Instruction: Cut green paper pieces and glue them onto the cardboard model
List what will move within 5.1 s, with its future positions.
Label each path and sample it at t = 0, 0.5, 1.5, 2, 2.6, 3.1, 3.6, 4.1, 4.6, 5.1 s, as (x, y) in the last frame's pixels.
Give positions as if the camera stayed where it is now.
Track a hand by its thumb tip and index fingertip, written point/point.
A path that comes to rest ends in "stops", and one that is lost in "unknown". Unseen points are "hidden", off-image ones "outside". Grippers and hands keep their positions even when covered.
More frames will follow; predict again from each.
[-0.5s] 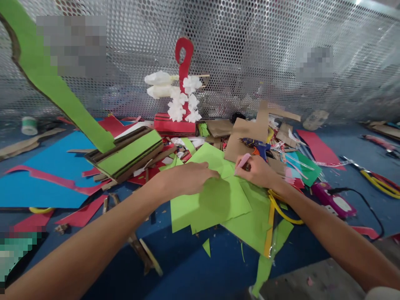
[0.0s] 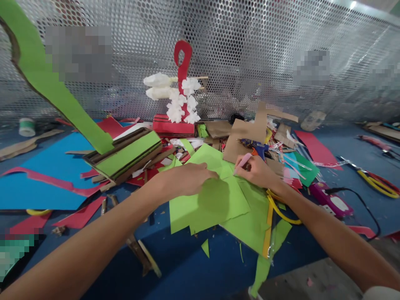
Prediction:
pink pen: (242, 162) (243, 162) (233, 168) (239, 171) hidden hidden hidden hidden (225, 185) (225, 185)
small green paper sheet: (208, 202) (207, 202) (209, 202) (209, 199) (210, 192) (193, 194) (193, 197) (201, 188) (204, 128) (184, 145)
left hand: (202, 183)/(217, 182) (201, 181)/(217, 182) (196, 178)/(213, 178) (203, 178)/(207, 169) (200, 181)/(203, 169) (189, 175)/(188, 167) unknown
right hand: (235, 170)/(238, 173) (236, 170)/(239, 173) (227, 175)/(226, 177) (242, 169)/(228, 166) (230, 162)/(222, 159) (219, 155)/(215, 155) (214, 170)/(215, 166) (224, 168)/(225, 164) (228, 148)/(233, 146) (231, 149)/(230, 148)

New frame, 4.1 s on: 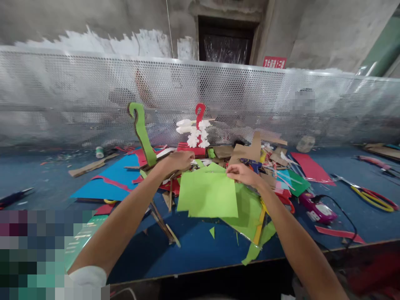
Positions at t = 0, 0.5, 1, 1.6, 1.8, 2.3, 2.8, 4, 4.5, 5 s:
small green paper sheet: (209, 193) (211, 150) (198, 162) (201, 165) (202, 165) (201, 164) (198, 161) (194, 157) (185, 150) (182, 149)
scissors with yellow and red handles: (283, 198) (283, 198) (283, 198) (283, 198) (283, 198) (266, 201) (253, 184) (232, 177) hidden hidden
left hand: (190, 161)/(192, 160) (194, 153)/(203, 159) (197, 171)/(193, 166) (200, 172)/(198, 168) (201, 172)/(198, 168) (200, 171)/(197, 166) (197, 169)/(194, 165) (194, 165)/(191, 162) (191, 163)/(187, 158) (189, 161)/(185, 157)
right hand: (225, 177)/(227, 176) (227, 163)/(232, 162) (231, 165)/(230, 165) (251, 172)/(255, 161) (252, 171)/(254, 164) (255, 196)/(253, 189) (242, 169)/(241, 172) (232, 182)/(233, 173) unknown

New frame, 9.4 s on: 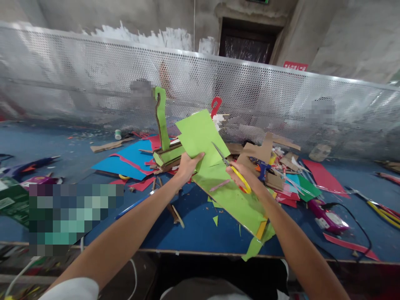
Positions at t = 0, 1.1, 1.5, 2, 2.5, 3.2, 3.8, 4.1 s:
small green paper sheet: (201, 139) (205, 142) (206, 144) (208, 145) (210, 149) stops
left hand: (206, 153)/(203, 149) (209, 155)/(206, 151) (210, 156)/(207, 151) (211, 158)/(209, 152) (213, 160)/(210, 153) (215, 162)/(211, 155) stops

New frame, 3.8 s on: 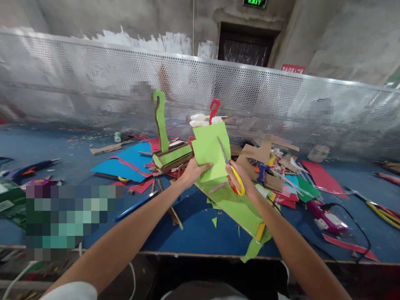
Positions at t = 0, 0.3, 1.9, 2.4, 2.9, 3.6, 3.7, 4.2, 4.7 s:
small green paper sheet: (211, 152) (211, 152) (204, 143) (218, 161) (220, 166) (210, 160) (210, 161) stops
scissors with yellow and red handles: (230, 168) (230, 168) (252, 170) (252, 159) (246, 160) hidden hidden hidden hidden
left hand: (215, 165)/(213, 158) (214, 165)/(213, 158) (195, 153)/(194, 148) (208, 163)/(206, 158) (213, 161)/(214, 162) (212, 162)/(207, 160) (212, 162)/(207, 160) (215, 165)/(210, 166) (215, 166)/(210, 165)
right hand: (221, 167)/(228, 171) (221, 166)/(229, 172) (255, 161)/(253, 160) (239, 161)/(245, 154) (232, 162)/(241, 157) unknown

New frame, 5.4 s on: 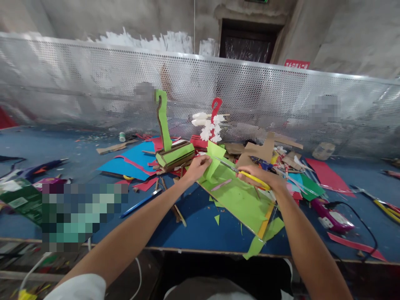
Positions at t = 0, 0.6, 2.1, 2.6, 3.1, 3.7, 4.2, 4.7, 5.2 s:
scissors with yellow and red handles: (243, 173) (242, 174) (237, 174) (234, 174) (232, 173) (231, 173) (238, 171) (245, 181) (246, 189)
green paper strip: hidden hidden hidden hidden hidden hidden (200, 174) (210, 169) (217, 170)
left hand: (216, 161)/(211, 165) (215, 161)/(210, 167) (213, 156)/(211, 160) (211, 153)/(207, 160) (210, 154)/(207, 160) (209, 154)/(207, 159) (211, 156)/(209, 160) (211, 158)/(205, 157) (215, 159)/(206, 160)
right hand: (235, 177)/(240, 179) (233, 178)/(239, 179) (230, 175)/(233, 176) (226, 172)/(233, 176) unknown

